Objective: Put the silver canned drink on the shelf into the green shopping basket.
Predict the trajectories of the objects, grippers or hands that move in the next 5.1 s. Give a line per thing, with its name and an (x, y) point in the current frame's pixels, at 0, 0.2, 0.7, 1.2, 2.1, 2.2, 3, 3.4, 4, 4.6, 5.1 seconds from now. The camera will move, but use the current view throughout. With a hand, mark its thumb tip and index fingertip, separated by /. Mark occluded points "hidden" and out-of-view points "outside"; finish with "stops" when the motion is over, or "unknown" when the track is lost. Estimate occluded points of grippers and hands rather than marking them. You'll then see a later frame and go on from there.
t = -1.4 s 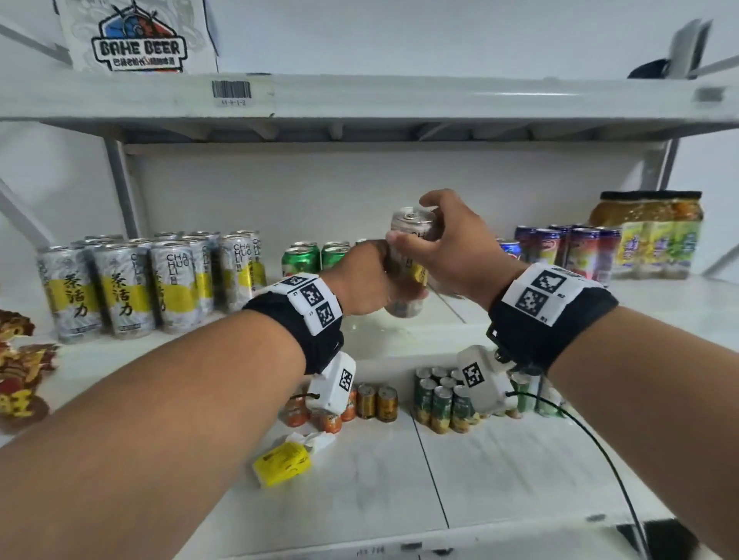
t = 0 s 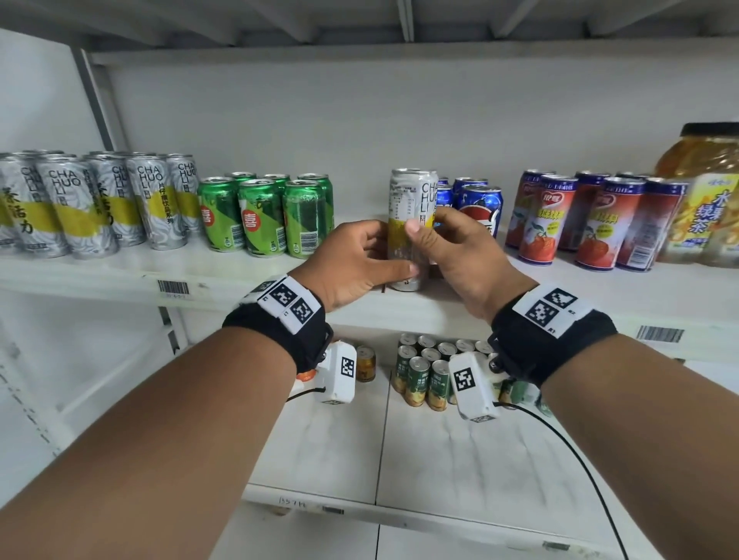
silver and yellow drink can: (410, 229) (406, 216) (399, 220) (413, 215) (408, 220) (408, 221) (396, 227) (394, 224) (391, 232) (398, 224) (403, 225)
left hand: (417, 271)/(408, 243) (408, 275)/(395, 234) (408, 264)/(405, 231) (414, 266)/(402, 228) (388, 225)/(393, 241) (388, 223)/(395, 241) (394, 215)/(388, 252) (399, 244)/(389, 230) (398, 271)/(390, 226) (409, 256)/(396, 226) (408, 269)/(400, 225)
right hand: (411, 221)/(410, 219) (400, 241)/(404, 216) (405, 239)/(409, 216) (425, 209)/(418, 206) (410, 246)/(399, 229) (408, 245)/(400, 227) (401, 262)/(397, 245) (410, 242)/(398, 230) (403, 256)/(403, 226) (417, 226)/(407, 224) (393, 240)/(417, 203)

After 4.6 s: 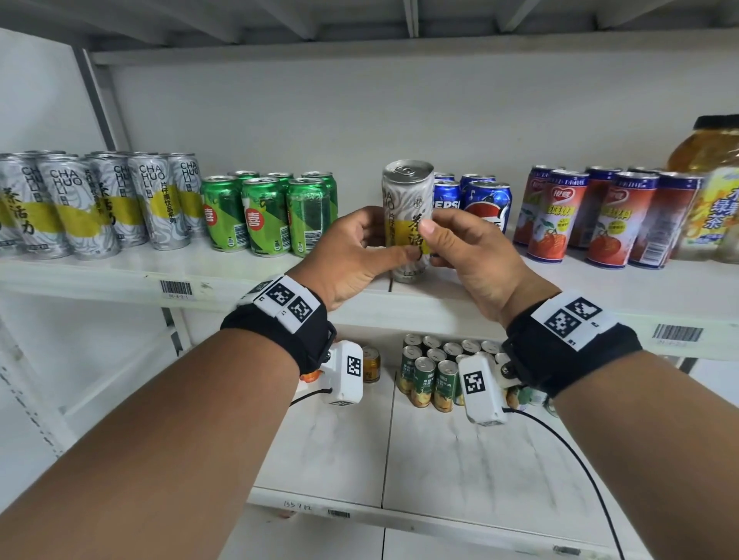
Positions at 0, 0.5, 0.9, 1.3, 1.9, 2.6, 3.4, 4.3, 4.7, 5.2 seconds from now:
silver and yellow drink can: (408, 219) (415, 222) (428, 215) (512, 222) (628, 241) hidden hidden (612, 234) stops
silver and yellow drink can: (80, 208) (80, 208) (80, 208) (80, 208) hidden hidden (11, 204) (267, 222) (364, 227) (353, 225)
left hand: (417, 254)/(403, 223) (416, 268)/(407, 222) (428, 261)/(420, 227) (520, 253)/(516, 231) (555, 212)/(539, 203) (170, 174)/(165, 168) (16, 183)/(20, 155) (300, 243)/(303, 219) (373, 266)/(372, 236) (365, 234)/(366, 247)
right hand: (425, 223)/(415, 221) (401, 237)/(425, 199) (424, 213)/(437, 185) (498, 179)/(503, 158) (597, 186)/(599, 167) (183, 180)/(195, 164) (32, 184)/(59, 159) (261, 179)/(302, 151) (352, 228)/(366, 228) (376, 230)/(376, 242)

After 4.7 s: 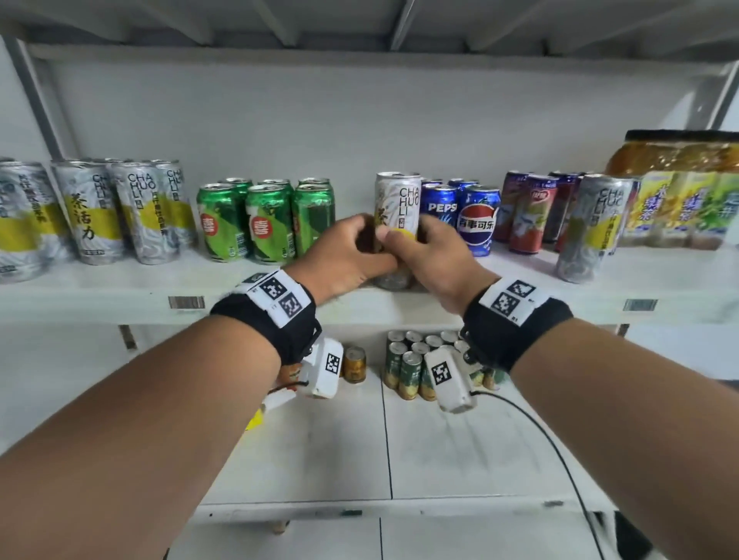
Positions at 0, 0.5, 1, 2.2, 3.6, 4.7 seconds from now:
silver and yellow drink can: (397, 229) (390, 228) (389, 234) (402, 237) (402, 238) (409, 220)
left hand: (397, 264)/(391, 237) (393, 235)/(386, 247) (382, 218)/(381, 249) (390, 211)/(387, 254) (399, 269)/(392, 226) (402, 262)/(385, 223)
right hand: (379, 230)/(386, 229) (398, 231)/(395, 242) (394, 243)/(389, 252) (404, 216)/(393, 244) (410, 230)/(399, 226) (403, 233)/(404, 214)

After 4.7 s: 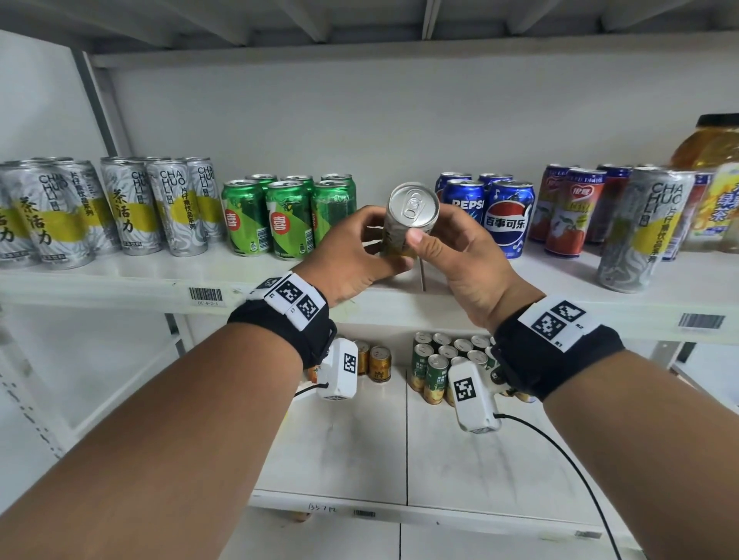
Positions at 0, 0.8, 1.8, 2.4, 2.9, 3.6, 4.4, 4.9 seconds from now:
silver and yellow drink can: (643, 230) (643, 230) (643, 230) (643, 230) (643, 230) (643, 230) (703, 246) outside
silver and yellow drink can: (409, 219) (410, 227) (404, 228) (417, 212) (430, 224) (508, 230) (624, 242) outside
left hand: (414, 264)/(399, 223) (415, 266)/(408, 244) (402, 223)/(386, 258) (402, 231)/(403, 238) (412, 240)/(415, 235) (545, 181)/(511, 176) (680, 199)/(663, 182) outside
right hand: (412, 234)/(417, 213) (410, 228)/(405, 228) (400, 263)/(398, 247) (397, 254)/(406, 234) (404, 249)/(415, 233) (549, 193)/(561, 146) (684, 232)/(719, 182) outside

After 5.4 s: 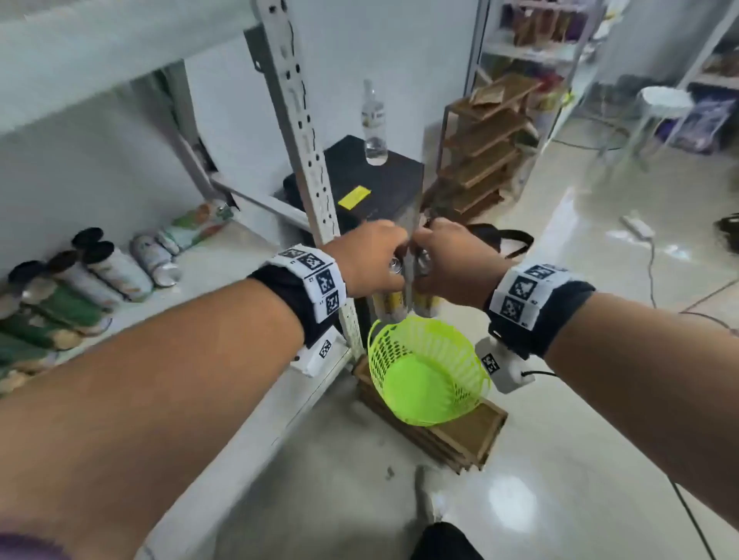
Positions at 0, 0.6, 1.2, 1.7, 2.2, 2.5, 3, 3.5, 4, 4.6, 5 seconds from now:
silver and yellow drink can: (426, 286) (422, 347) hidden hidden hidden hidden hidden hidden hidden hidden hidden
left hand: (403, 279)/(396, 260) (411, 349)/(407, 334) (409, 356)/(407, 352) (358, 340)/(346, 337) outside unknown
right hand: (414, 281)/(418, 255) (421, 350)/(422, 336) (418, 372)/(420, 355) (360, 335)/(361, 326) outside unknown

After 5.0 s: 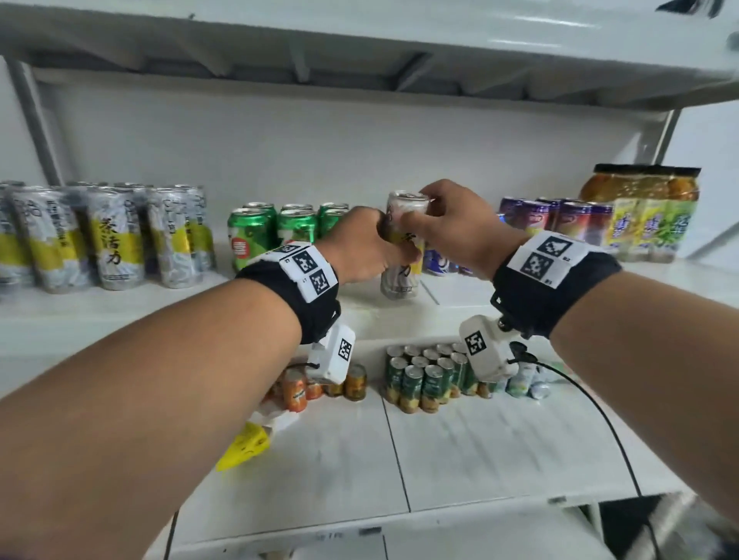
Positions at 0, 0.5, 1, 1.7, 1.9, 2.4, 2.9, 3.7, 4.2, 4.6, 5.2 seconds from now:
silver and yellow drink can: (403, 245) (468, 248) (456, 240) (461, 244) (472, 242) (461, 256) (469, 245) (470, 247) (471, 253) (468, 242) (457, 251)
left hand: (417, 253)/(400, 252) (458, 274)/(439, 257) (433, 248)/(422, 257) (448, 263)/(424, 250) (446, 277)/(430, 247) (437, 289)/(433, 253) (442, 280)/(423, 245) (449, 275)/(427, 238) (455, 275)/(437, 240) (443, 268)/(427, 239) (436, 282)/(428, 242)
right hand: (394, 213)/(412, 203) (445, 243)/(442, 253) (443, 271)/(430, 258) (448, 255)/(438, 251) (458, 244)/(440, 242) (454, 273)/(439, 247) (466, 245)/(446, 245) (451, 257)/(444, 231) (456, 262)/(448, 239) (454, 252)/(446, 227) (451, 267)/(444, 240)

